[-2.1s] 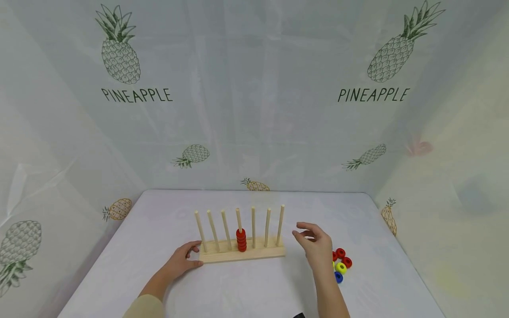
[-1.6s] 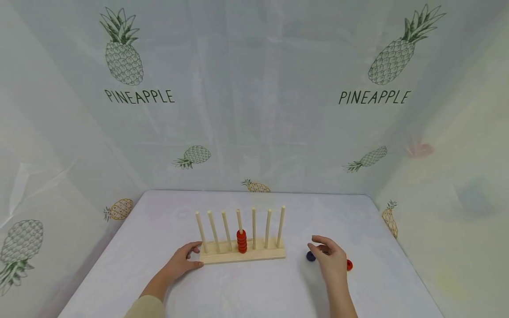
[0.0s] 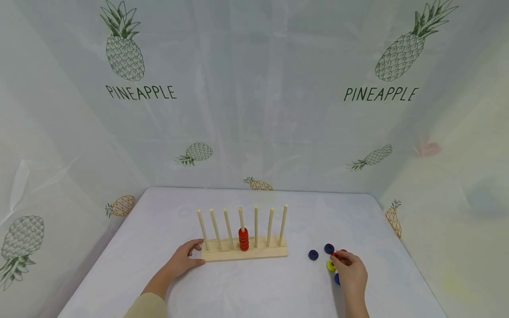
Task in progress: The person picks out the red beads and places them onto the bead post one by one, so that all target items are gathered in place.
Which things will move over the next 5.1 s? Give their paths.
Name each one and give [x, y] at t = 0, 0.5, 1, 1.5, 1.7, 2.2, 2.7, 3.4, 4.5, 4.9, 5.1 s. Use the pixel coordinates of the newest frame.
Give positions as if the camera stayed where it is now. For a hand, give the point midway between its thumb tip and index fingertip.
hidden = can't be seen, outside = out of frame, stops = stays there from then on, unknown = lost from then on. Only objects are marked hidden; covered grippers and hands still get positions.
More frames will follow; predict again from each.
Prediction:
red bead: [336, 256] [336, 256] [337, 256] [337, 255] [337, 255] [334, 253] [320, 248] [300, 244] [271, 241] [265, 239] [263, 234]
right hand: [339, 260] [339, 260] [340, 260] [341, 259] [341, 260] [338, 257] [322, 251] [302, 246] [271, 244] [264, 243] [262, 238]

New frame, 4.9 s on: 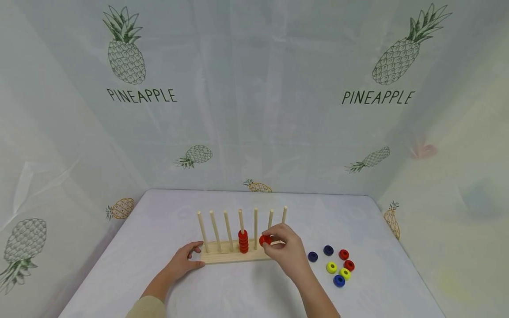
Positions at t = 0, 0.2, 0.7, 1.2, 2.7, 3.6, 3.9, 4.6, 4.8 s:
red bead: [265, 240] [263, 235] [256, 226] [248, 218] [241, 208] [241, 210] stops
right hand: [264, 244] [262, 239] [254, 230] [244, 222] [239, 211] [239, 213] stops

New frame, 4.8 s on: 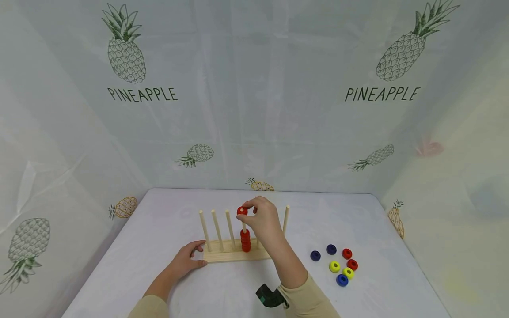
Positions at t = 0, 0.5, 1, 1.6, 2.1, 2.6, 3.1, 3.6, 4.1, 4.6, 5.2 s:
red bead: [243, 211] [244, 228] stops
right hand: [240, 215] [241, 214] [243, 215] [251, 220] [266, 225] [286, 230] [309, 237] [323, 248] [336, 256] [346, 261] [354, 263]

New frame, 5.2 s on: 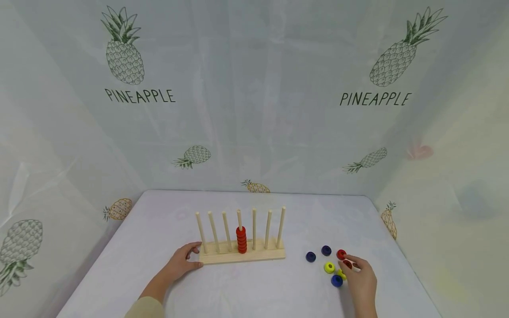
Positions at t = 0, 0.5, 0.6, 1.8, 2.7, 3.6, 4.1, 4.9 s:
red bead: [347, 264] [348, 265] [348, 265] [346, 264] [341, 255] [316, 246] [302, 244] [284, 235]
right hand: [348, 264] [350, 269] [351, 270] [354, 270] [347, 259] [318, 248] [304, 246] [282, 239]

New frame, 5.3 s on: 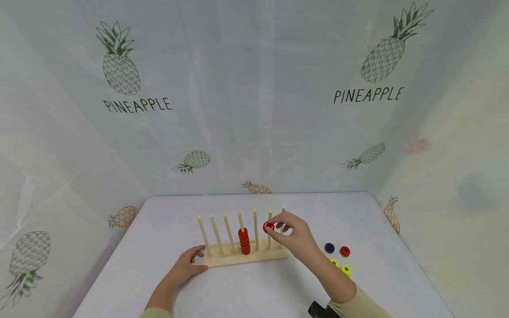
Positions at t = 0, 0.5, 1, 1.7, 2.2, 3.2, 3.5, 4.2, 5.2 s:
red bead: [269, 227] [258, 219] [248, 213] [239, 210] [238, 210] [237, 211] [237, 211] [239, 221] [242, 226]
right hand: [268, 232] [257, 222] [247, 217] [238, 214] [237, 213] [235, 214] [236, 215] [237, 217] [250, 211]

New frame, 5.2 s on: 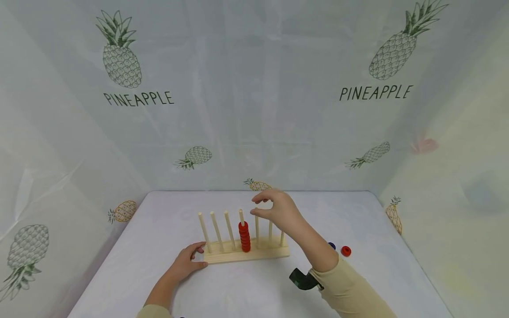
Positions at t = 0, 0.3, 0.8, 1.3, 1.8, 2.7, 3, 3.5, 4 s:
right hand: [252, 210] [261, 208] [274, 209] [284, 213] [294, 219] [315, 236] [318, 241] [326, 245] [338, 245]

